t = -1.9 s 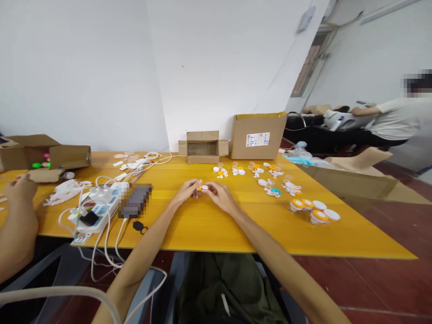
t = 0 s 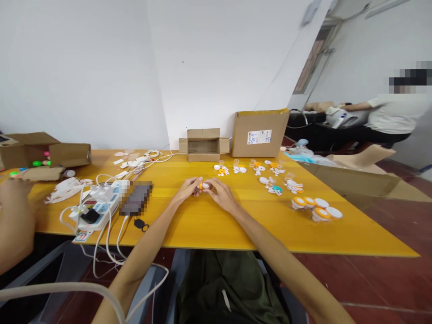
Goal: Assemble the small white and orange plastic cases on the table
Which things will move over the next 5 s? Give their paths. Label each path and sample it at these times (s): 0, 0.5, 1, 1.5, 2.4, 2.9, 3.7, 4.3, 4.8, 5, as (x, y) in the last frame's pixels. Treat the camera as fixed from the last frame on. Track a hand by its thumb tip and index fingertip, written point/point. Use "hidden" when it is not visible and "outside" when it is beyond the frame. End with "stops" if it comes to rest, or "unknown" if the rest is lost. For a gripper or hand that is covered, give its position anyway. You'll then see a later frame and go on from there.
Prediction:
left hand: (205, 178)/(201, 188) (205, 177)/(202, 187) (206, 177)/(202, 187) (207, 179)/(203, 187) (208, 186)/(208, 183) (205, 181)/(206, 183) stops
right hand: (203, 189)/(201, 187) (204, 187)/(202, 186) (204, 187)/(202, 186) (204, 184)/(204, 189) (208, 178)/(210, 195) (205, 186)/(204, 187) (205, 183)/(206, 191) (204, 185)/(205, 188) (203, 186)/(205, 186) (204, 186)/(207, 190)

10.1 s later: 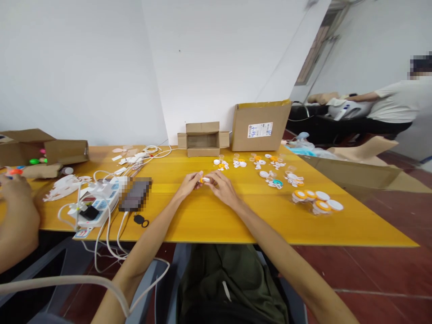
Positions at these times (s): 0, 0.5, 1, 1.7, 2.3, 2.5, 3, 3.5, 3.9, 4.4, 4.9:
left hand: (204, 172)/(202, 182) (205, 172)/(203, 182) (205, 173)/(204, 181) (206, 173)/(205, 180) (206, 174)/(205, 180) (206, 174)/(206, 180) (207, 174)/(206, 181) (206, 174)/(206, 181) (206, 175)/(207, 180) (209, 182)/(208, 176) (209, 183)/(206, 170)
right hand: (206, 182)/(201, 181) (204, 182)/(203, 179) (204, 183)/(203, 180) (203, 183)/(205, 179) (203, 183)/(205, 180) (204, 181)/(206, 184) (203, 182)/(206, 183) (203, 181)/(205, 184) (204, 176)/(210, 190) (206, 172)/(211, 188) (207, 171)/(211, 186)

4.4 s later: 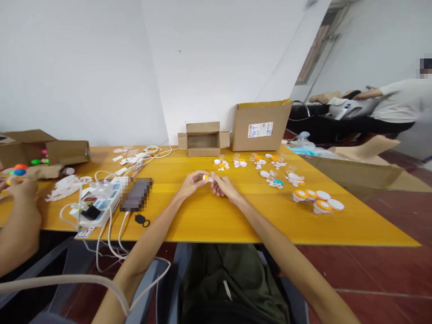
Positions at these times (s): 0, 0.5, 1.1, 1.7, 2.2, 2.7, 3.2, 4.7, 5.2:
white and orange plastic case: (207, 179) (207, 178) (206, 177) (203, 176) (206, 179) (206, 180) (207, 181) (205, 181) (243, 190)
right hand: (206, 172)/(212, 188) (207, 171)/(211, 186) (206, 172)/(208, 186) (203, 176)/(204, 188) (206, 178)/(203, 176) (206, 181)/(203, 181) (206, 181)/(207, 185) (204, 179)/(205, 182) (241, 192)/(237, 187)

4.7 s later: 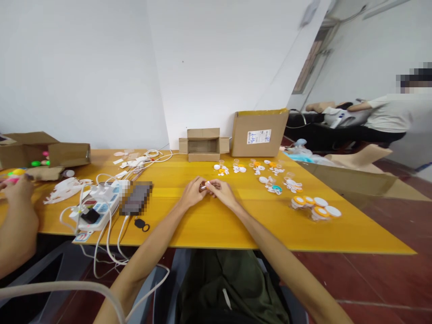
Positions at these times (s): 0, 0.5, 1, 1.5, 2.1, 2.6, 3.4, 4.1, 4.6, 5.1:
white and orange plastic case: (205, 185) (243, 196) (283, 207) (286, 206) stops
bunch of white and orange case parts: (221, 169) (221, 169) (221, 169) (221, 169) (214, 169) (194, 183) (195, 182) (200, 180) (202, 180) (204, 180)
left hand: (207, 189)/(208, 186) (211, 194)/(209, 187) (206, 190)/(206, 187) (201, 186)/(201, 184) (196, 182)/(195, 182) (187, 178)/(187, 176) (186, 185)/(194, 176) (192, 185)/(198, 180) (190, 185)/(198, 179) (199, 189)/(206, 183)
right hand: (204, 184)/(205, 187) (241, 197)/(237, 192) (274, 203)/(272, 201) (217, 173)/(219, 165) (206, 173)/(206, 169) (189, 190)/(186, 184) (198, 183)/(195, 182) (202, 182)/(198, 180) (204, 182)/(201, 180) (207, 183)/(204, 183)

